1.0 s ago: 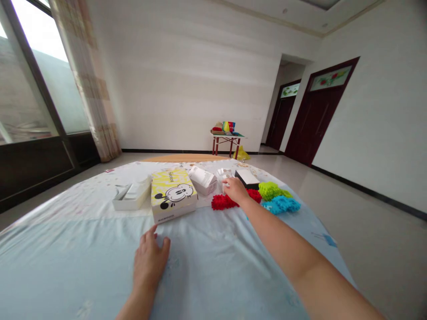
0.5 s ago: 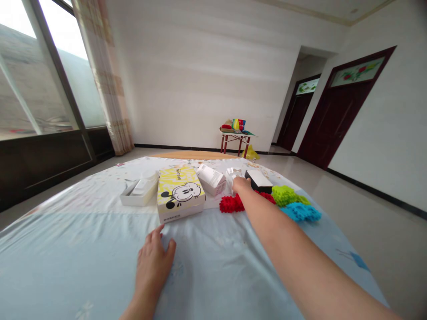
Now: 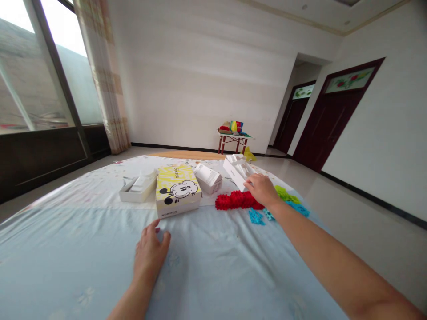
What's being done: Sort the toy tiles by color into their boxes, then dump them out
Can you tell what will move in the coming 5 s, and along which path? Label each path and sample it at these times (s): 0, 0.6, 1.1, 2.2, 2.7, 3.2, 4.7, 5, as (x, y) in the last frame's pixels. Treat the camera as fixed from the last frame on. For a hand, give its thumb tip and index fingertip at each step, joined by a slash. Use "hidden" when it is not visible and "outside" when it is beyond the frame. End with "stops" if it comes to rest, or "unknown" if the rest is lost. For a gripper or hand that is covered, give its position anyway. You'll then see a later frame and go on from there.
white box with cut-out tray: (238, 171) (198, 253) (208, 246) stops
white box with printed label: (208, 177) (208, 177) (206, 176) (58, 236) (125, 233) stops
yellow Mickey Mouse box: (178, 188) (178, 188) (178, 188) (178, 188) (178, 188) hidden (226, 174) (227, 175)
left hand: (165, 231)/(159, 221) (157, 229)/(152, 217) (162, 228)/(158, 218) (167, 228)/(169, 223) (165, 226)/(166, 218) unknown
right hand: (244, 184)/(246, 186) (209, 261)/(211, 257) (209, 190)/(210, 188) (106, 237)/(112, 232) (186, 180)/(182, 179) (235, 216)/(230, 216) (263, 220)/(257, 216) (309, 196)/(306, 193)

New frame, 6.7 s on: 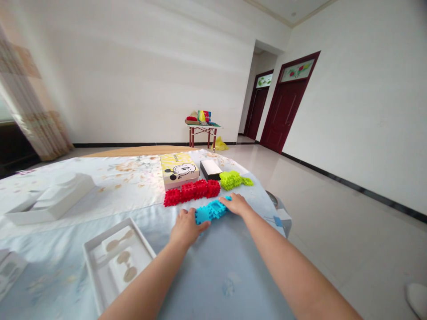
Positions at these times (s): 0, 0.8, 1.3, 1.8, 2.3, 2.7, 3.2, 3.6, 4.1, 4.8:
white box with cut-out tray: (119, 264) (119, 264) (119, 264) (99, 262) (119, 226) (117, 231) (113, 233) (114, 221) (102, 227) (102, 227)
white box with printed label: (9, 271) (9, 271) (9, 271) (9, 271) (9, 271) (9, 271) (9, 271) (9, 271) (9, 271) outside
pile of blue toy tiles: (211, 211) (181, 229) (175, 233) (170, 238) stops
left hand: (208, 222)/(197, 213) (177, 238)/(165, 227) (148, 243)/(139, 229) (114, 262)/(117, 257) (108, 246)/(117, 243) (104, 250)/(115, 243) (109, 246)/(113, 237) (123, 226)/(122, 227) (64, 234)/(60, 227) outside
right hand: (220, 198)/(228, 200) (197, 206)/(208, 205) (204, 201)/(208, 201) (203, 200)/(206, 197) (202, 201)/(206, 197) (202, 204)/(205, 199) (196, 204)/(200, 197) (191, 206)/(192, 199) (186, 208)/(186, 202) (109, 261)/(101, 250)

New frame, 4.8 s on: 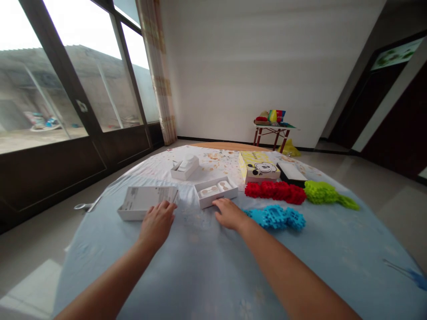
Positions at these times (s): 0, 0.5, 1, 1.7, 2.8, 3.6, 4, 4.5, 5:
white box with printed label: (148, 203) (159, 207) stops
white box with brown interior: (185, 170) (185, 170) (185, 167) (211, 172) (224, 238) (220, 245) (219, 244) (218, 254) (208, 244)
white molded plastic insert: (187, 164) (187, 164) (188, 163) (213, 167) (223, 226) (219, 233) (219, 232) (219, 238) (212, 228)
left hand: (171, 214)/(176, 209) (194, 200)/(193, 198) (195, 174)/(192, 171) (194, 188)/(197, 189) (206, 253)/(195, 204) (198, 263)/(198, 212) (199, 260)/(196, 210) (196, 270)/(203, 220) (184, 228)/(191, 203)
right hand: (216, 213)/(211, 204) (221, 221)/(215, 213) (216, 239)/(207, 231) (263, 192)/(257, 185) (239, 231)/(234, 201) (234, 244)/(228, 214) (233, 248)/(229, 213) (228, 261)/(228, 231) (221, 248)/(225, 224)

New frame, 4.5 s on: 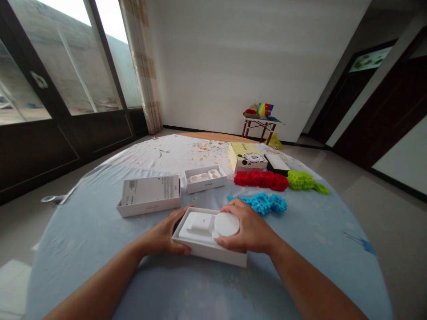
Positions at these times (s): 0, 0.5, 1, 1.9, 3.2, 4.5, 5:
white box with brown interior: (210, 239) (200, 230) (200, 235) (199, 220) (202, 217) (203, 237) (206, 231)
white molded plastic insert: (211, 225) (203, 216) (197, 220) (216, 217) (213, 169) (206, 171) (206, 171)
left hand: (188, 255)/(194, 209) (176, 217)/(181, 193) (185, 237)/(187, 196) (201, 215)/(208, 197) (196, 217)/(211, 210) (187, 252)/(200, 203) (213, 216)/(202, 192)
right hand: (220, 245)/(220, 217) (213, 233)/(217, 211) (197, 237)/(198, 208) (208, 201)/(208, 193) (218, 174)/(220, 160) (225, 259)/(204, 216) (260, 195)/(256, 182)

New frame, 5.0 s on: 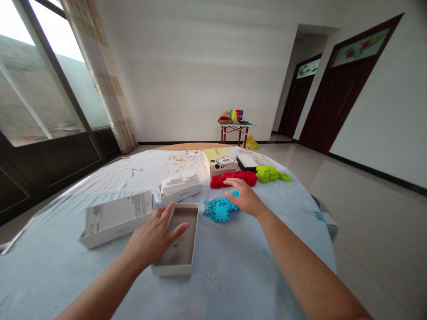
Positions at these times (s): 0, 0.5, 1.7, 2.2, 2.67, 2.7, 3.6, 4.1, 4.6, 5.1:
white box with brown interior: (177, 238) (176, 241) (184, 245) (187, 247) (191, 251) (191, 251) (191, 251) (190, 250) (187, 251) (192, 237)
blue tile stack with open-frame top: hidden hidden (223, 201) (207, 207) (173, 231) (173, 231) (176, 230) (175, 225) (171, 234) (175, 238)
left hand: (185, 222)/(174, 202) (174, 212)/(172, 205) (175, 215)/(174, 209) (174, 212)/(175, 221) (170, 210)/(174, 221) (170, 210)/(174, 221) (171, 211)/(171, 225) (173, 211)/(173, 223) (167, 223)/(169, 219) (168, 234)/(172, 224)
right hand: (226, 193)/(223, 182) (239, 209)/(231, 187) (234, 207)/(227, 190) (206, 227)/(199, 200) (182, 245)/(172, 223) (181, 245)/(171, 221) (187, 237)/(184, 223) (186, 232)/(182, 217) (220, 208)/(218, 199) (223, 211)/(218, 200)

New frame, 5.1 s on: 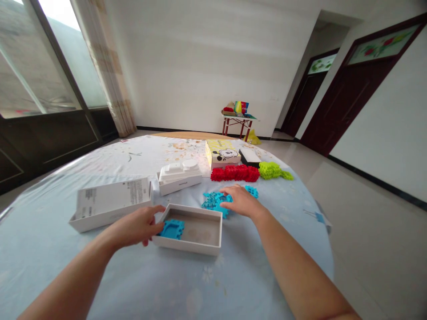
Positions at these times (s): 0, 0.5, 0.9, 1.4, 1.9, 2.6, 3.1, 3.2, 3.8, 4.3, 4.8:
blue tile stack with solid top: hidden (249, 193) (241, 186) (250, 191) (249, 191) (227, 195) (176, 225) (174, 226) stops
left hand: (164, 225)/(169, 214) (174, 206)/(173, 207) (173, 208)/(173, 209) (172, 208)/(172, 209) (172, 208)/(172, 209) (175, 207)/(175, 213) (171, 204)/(174, 214) (172, 205)/(175, 214) (175, 208)/(173, 215) stops
right hand: (222, 205)/(219, 194) (222, 212)/(218, 202) (245, 181)/(242, 177) (255, 182)/(249, 181) (248, 201)/(247, 180) (221, 208)/(216, 183) (169, 249)/(168, 211) (173, 243)/(170, 212) (200, 210)/(197, 197) (249, 202)/(247, 186) (246, 199)/(245, 185)

